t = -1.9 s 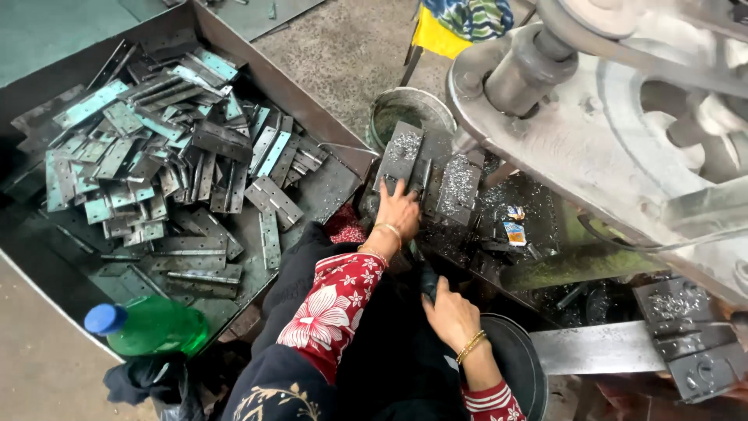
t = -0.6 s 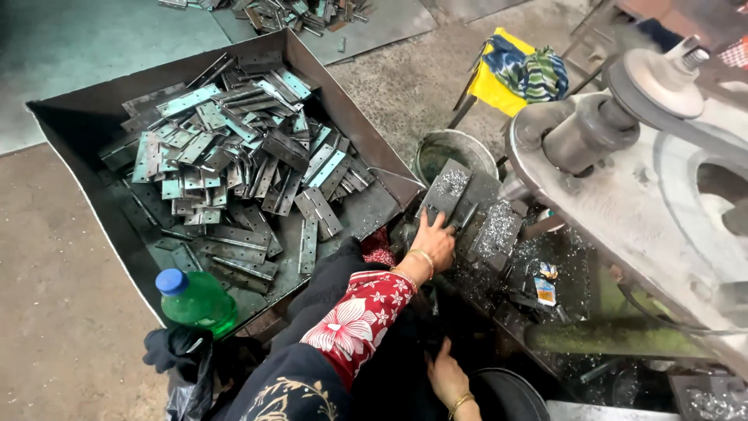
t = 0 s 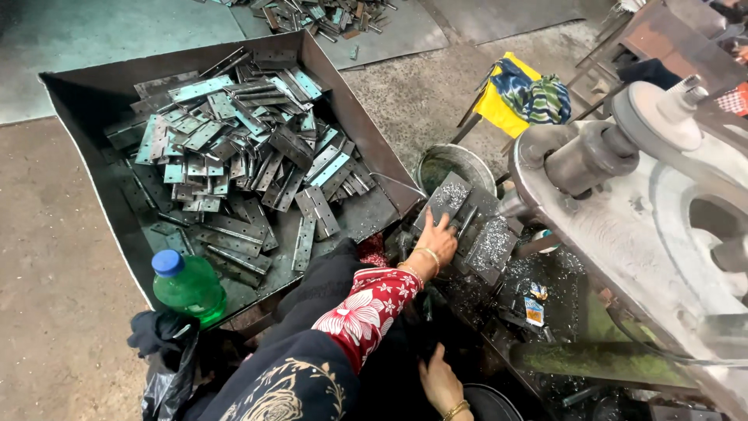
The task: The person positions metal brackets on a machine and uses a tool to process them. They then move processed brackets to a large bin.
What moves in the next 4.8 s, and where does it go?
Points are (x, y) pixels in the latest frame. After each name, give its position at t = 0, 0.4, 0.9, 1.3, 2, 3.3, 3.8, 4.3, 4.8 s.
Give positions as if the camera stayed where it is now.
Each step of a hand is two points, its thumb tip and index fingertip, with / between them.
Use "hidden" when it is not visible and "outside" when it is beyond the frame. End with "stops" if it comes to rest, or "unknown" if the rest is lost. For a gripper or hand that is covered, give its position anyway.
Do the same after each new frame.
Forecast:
dark steel hinge: (464, 228) (467, 228) (469, 227) (461, 224) (458, 221) (464, 217) (466, 211) (463, 204) (470, 198)
machine lever with cloth-wrapped handle: (427, 344) (442, 333) (426, 336) (434, 317) (419, 327) (420, 333) (426, 323) (425, 317) (408, 330)
left hand: (449, 250)/(447, 243) (451, 251)/(450, 243) (452, 253)/(451, 243) (443, 253)/(442, 245) (440, 252)/(439, 244) (444, 248)/(442, 241) (447, 240)/(444, 234) (444, 234)/(442, 225) (451, 226)/(451, 215)
right hand: (420, 360)/(442, 344) (435, 343)/(456, 348) (416, 347)/(439, 338) (430, 335)/(446, 321) (411, 343)/(431, 327) (411, 343)/(431, 328) (418, 339)/(439, 326) (420, 332)/(439, 315) (400, 340)/(420, 323)

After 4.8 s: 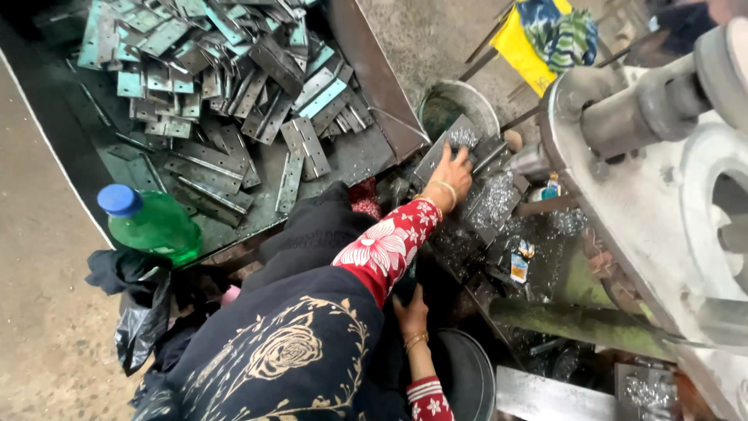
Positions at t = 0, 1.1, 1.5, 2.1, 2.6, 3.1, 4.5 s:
dark steel hinge: (489, 159) (465, 206) (476, 204) (503, 223) (463, 202) (467, 191) (485, 180)
machine lever with cloth-wrapped handle: (404, 288) (436, 285) (444, 309) (444, 309) (444, 309) (416, 296) (418, 302)
left hand: (463, 187)/(464, 175) (444, 231)/(445, 222) (468, 211)/(465, 206) (460, 194)/(464, 176) (441, 227)/(442, 215) (443, 217)/(445, 208) (456, 208)/(455, 200)
right hand: (394, 296)/(415, 280) (427, 292)/(446, 277) (457, 281)/(473, 269) (515, 256)/(534, 248) (457, 251)/(464, 239) (401, 302)/(428, 284) (406, 310)/(432, 294)

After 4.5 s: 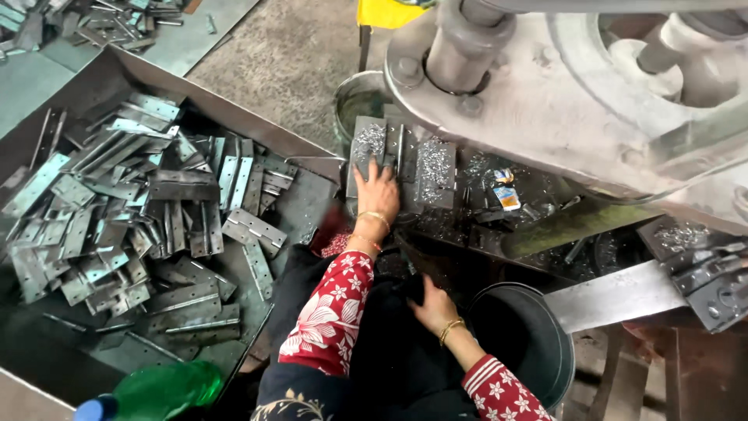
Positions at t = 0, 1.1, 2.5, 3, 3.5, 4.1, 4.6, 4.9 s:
dark steel hinge: (258, 269) (258, 269) (253, 241) (232, 239) (213, 214) (395, 161) (397, 146) (384, 138)
machine lever with cloth-wrapped handle: (414, 288) (427, 272) (408, 263) (406, 260) (400, 258) (413, 271) (412, 264) (409, 261)
left hand: (391, 189)/(388, 182) (407, 186)/(403, 179) (269, 252)/(249, 243) (242, 247)/(226, 236) (209, 217)/(187, 199) (387, 191)/(385, 166) (393, 213)/(389, 201) (384, 203)/(384, 191)
right hand: (409, 301)/(425, 271) (428, 286)/(439, 257) (408, 270)/(420, 243) (403, 268)/(415, 237) (398, 268)/(410, 237) (411, 283)/(420, 249) (408, 277)/(421, 241) (405, 274)/(422, 236)

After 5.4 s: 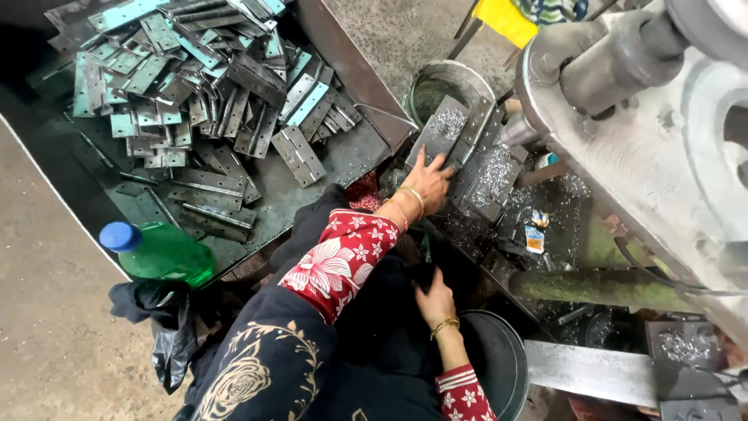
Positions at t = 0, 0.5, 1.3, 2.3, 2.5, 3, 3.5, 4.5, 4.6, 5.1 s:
dark steel hinge: (473, 133) (479, 134) (473, 155) (473, 164) (466, 149) (471, 142) (484, 153) (486, 142) (487, 142) (489, 148)
machine lever with cloth-wrapped handle: (423, 275) (421, 276) (419, 279) (428, 278) (423, 269) (421, 269) (419, 283) (430, 278) (435, 274) (420, 290)
left hand: (438, 197)/(441, 185) (443, 198)/(443, 189) (455, 192)/(452, 181) (450, 196)/(450, 187) (444, 184)/(443, 178) (446, 180)/(446, 170) (458, 188)/(458, 178) (465, 176)/(462, 166) stops
right hand: (415, 282)/(436, 264) (413, 279)/(434, 263) (414, 281)/(436, 265) (422, 286)/(443, 265) (418, 280)/(438, 260) (414, 275)/(434, 257) (410, 288)/(431, 272) (422, 279)/(443, 267) (430, 277)/(449, 267) (415, 290)/(433, 279)

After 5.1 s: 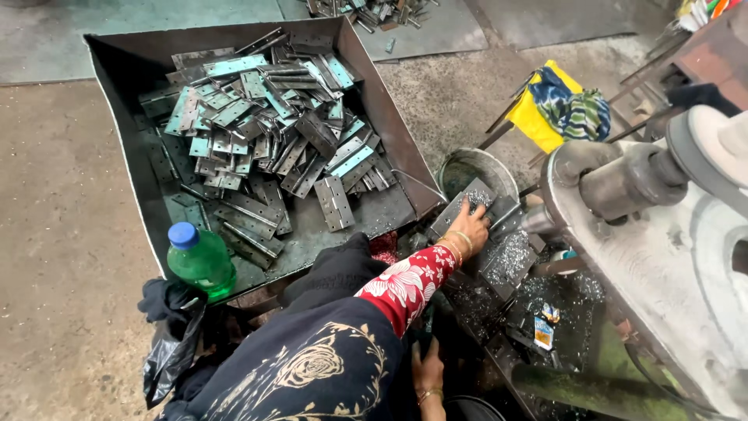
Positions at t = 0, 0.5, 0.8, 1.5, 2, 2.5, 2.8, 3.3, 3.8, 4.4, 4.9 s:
dark steel hinge: (504, 216) (498, 222) (477, 247) (485, 251) (491, 241) (506, 274) (483, 253) (481, 231) (479, 237) (484, 235) (486, 233)
machine lever with cloth-wrapped handle: (423, 341) (449, 323) (445, 326) (448, 321) (459, 350) (459, 350) (459, 350) (448, 320) (443, 326) (431, 329) (435, 331)
left hand: (479, 242)/(478, 233) (475, 251)/(471, 244) (449, 275)/(448, 268) (464, 268)/(467, 261) (491, 247)/(486, 241) (471, 251)/(474, 232) (460, 279)/(460, 265) (462, 256)/(463, 248) (458, 264)/(458, 255) (464, 258)/(463, 251) (471, 256)/(467, 250)
right hand: (416, 342)/(434, 334) (442, 329)/(462, 317) (438, 329)/(455, 317) (440, 324)/(458, 307) (493, 301)/(515, 291) (514, 293)/(527, 289) (471, 281)/(482, 262) (440, 329)/(460, 312) (432, 333)/(454, 320) (422, 331)/(441, 321) (425, 335)/(447, 328)

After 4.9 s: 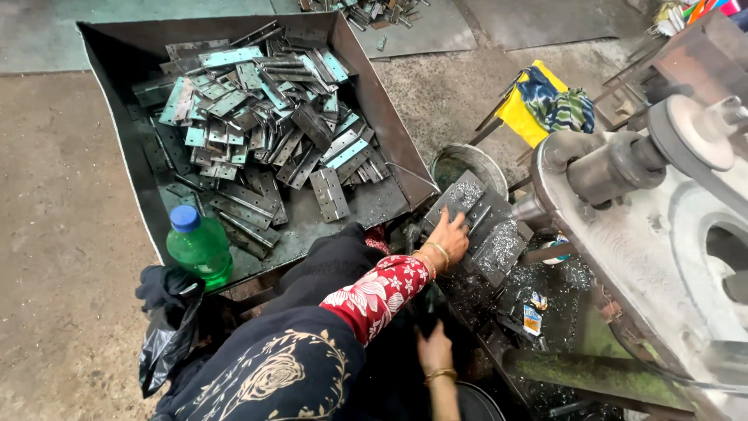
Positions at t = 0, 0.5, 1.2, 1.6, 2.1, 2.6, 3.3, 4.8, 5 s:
dark steel hinge: (476, 225) (478, 220) (476, 213) (474, 218) (474, 209) (479, 215) (484, 209) (491, 211) (491, 211)
left hand: (461, 247)/(457, 242) (459, 247)/(456, 239) (457, 242)/(455, 235) (455, 250)/(453, 242) (452, 243)/(452, 237) (458, 248)/(457, 240) (463, 243)/(463, 231) (443, 222)/(445, 215) (402, 192)/(403, 187)
right hand: (417, 328)/(439, 320) (419, 327)/(441, 317) (418, 324)/(437, 309) (410, 337)/(432, 324) (423, 319)/(444, 304) (407, 333)/(425, 320) (413, 334)/(431, 324) (416, 339)/(437, 326) (429, 325)/(454, 307)

